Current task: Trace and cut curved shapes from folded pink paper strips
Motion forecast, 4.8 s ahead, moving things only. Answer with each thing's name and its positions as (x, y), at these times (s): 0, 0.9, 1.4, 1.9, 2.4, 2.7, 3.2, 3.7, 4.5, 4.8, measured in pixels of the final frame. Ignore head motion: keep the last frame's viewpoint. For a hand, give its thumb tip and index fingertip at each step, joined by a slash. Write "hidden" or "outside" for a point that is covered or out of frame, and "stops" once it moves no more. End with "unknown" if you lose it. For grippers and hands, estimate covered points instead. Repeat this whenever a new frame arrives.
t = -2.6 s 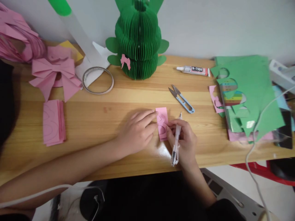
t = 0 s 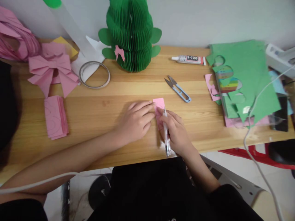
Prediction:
clear plastic pen: (166, 131) (167, 131) (168, 126) (203, 98) (186, 107) (185, 107) (183, 107) (184, 107) (188, 105) (189, 105)
right hand: (161, 127)/(155, 119) (163, 127)/(157, 119) (166, 120)/(160, 115) (176, 93)/(170, 92) (162, 108)/(158, 106) (161, 108)/(158, 106) (159, 109)/(156, 105) (159, 109)/(157, 105) (163, 109)/(163, 110) (165, 109)/(164, 111)

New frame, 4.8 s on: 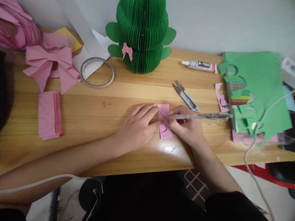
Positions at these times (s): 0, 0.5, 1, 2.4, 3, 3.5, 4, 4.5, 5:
clear plastic pen: (198, 116) (197, 117) (194, 115) (192, 110) (189, 110) (190, 110) (189, 110) (192, 109) (193, 110)
right hand: (171, 117)/(169, 119) (170, 118)/(168, 120) (166, 120)/(165, 120) (166, 108)/(165, 106) (164, 110)/(161, 106) (165, 109)/(162, 107) (165, 109)/(162, 107) (166, 107)/(164, 106) (167, 109)/(165, 108)

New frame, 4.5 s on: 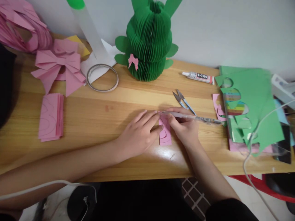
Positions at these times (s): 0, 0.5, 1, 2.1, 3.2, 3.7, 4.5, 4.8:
clear plastic pen: (191, 117) (193, 118) (200, 120) (203, 119) (197, 121) (198, 121) stops
right hand: (166, 114)/(165, 113) (167, 116)/(165, 115) (174, 115)/(172, 113) (178, 112)/(174, 113) (171, 117)/(169, 118) (173, 118)/(171, 121) (176, 117)/(173, 120) (176, 118)/(173, 121)

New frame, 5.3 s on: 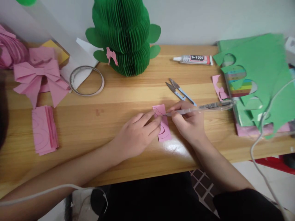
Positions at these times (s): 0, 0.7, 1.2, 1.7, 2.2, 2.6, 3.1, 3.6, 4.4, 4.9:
clear plastic pen: (199, 109) (199, 108) (197, 109) (196, 108) (240, 114) (204, 134) (200, 134) (201, 136) (192, 138) (192, 137)
left hand: (152, 130)/(159, 126) (152, 129)/(159, 126) (153, 130)/(160, 126) (153, 130)/(160, 126) (152, 128)/(158, 126) (153, 128)/(160, 124) (159, 132)/(162, 124) (164, 134)/(163, 123) stops
right hand: (172, 112)/(170, 115) (173, 113)/(170, 117) (171, 116)/(169, 121) (170, 115)/(169, 120) (196, 100)/(191, 101) (175, 127)/(174, 125) (174, 126)/(173, 126) (174, 127)/(173, 127) (164, 131)/(163, 128) (164, 130)/(162, 129)

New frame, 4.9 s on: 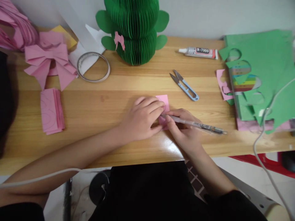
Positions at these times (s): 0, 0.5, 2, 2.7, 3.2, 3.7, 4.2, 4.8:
clear plastic pen: (194, 124) (196, 123) (201, 123) (201, 122) (198, 120) (199, 120) (202, 121) (201, 118)
left hand: (164, 121)/(166, 111) (165, 122)/(166, 111) (165, 121)/(164, 111) (166, 123)/(164, 111) (166, 123)/(165, 111) (165, 123)/(166, 111) (165, 122)/(166, 112) (166, 122)/(164, 118)
right hand: (166, 117)/(164, 116) (169, 117)/(168, 116) (170, 121)/(171, 125) (171, 117)/(172, 120) (168, 116)/(167, 114) (170, 115)/(169, 115) (174, 114)/(173, 115) (172, 113)/(173, 112)

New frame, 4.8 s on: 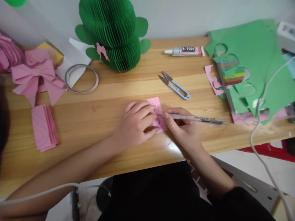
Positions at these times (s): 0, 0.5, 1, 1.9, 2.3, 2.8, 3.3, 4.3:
clear plastic pen: (192, 118) (193, 118) (196, 119) (201, 119) (202, 118) (207, 119) (202, 140) (202, 134)
right hand: (164, 116)/(164, 114) (165, 115)/(165, 114) (167, 116)/(167, 117) (171, 117)/(171, 119) (172, 117)/(171, 121) (173, 117)/(173, 120) (178, 127)/(176, 117) (178, 122)/(175, 124)

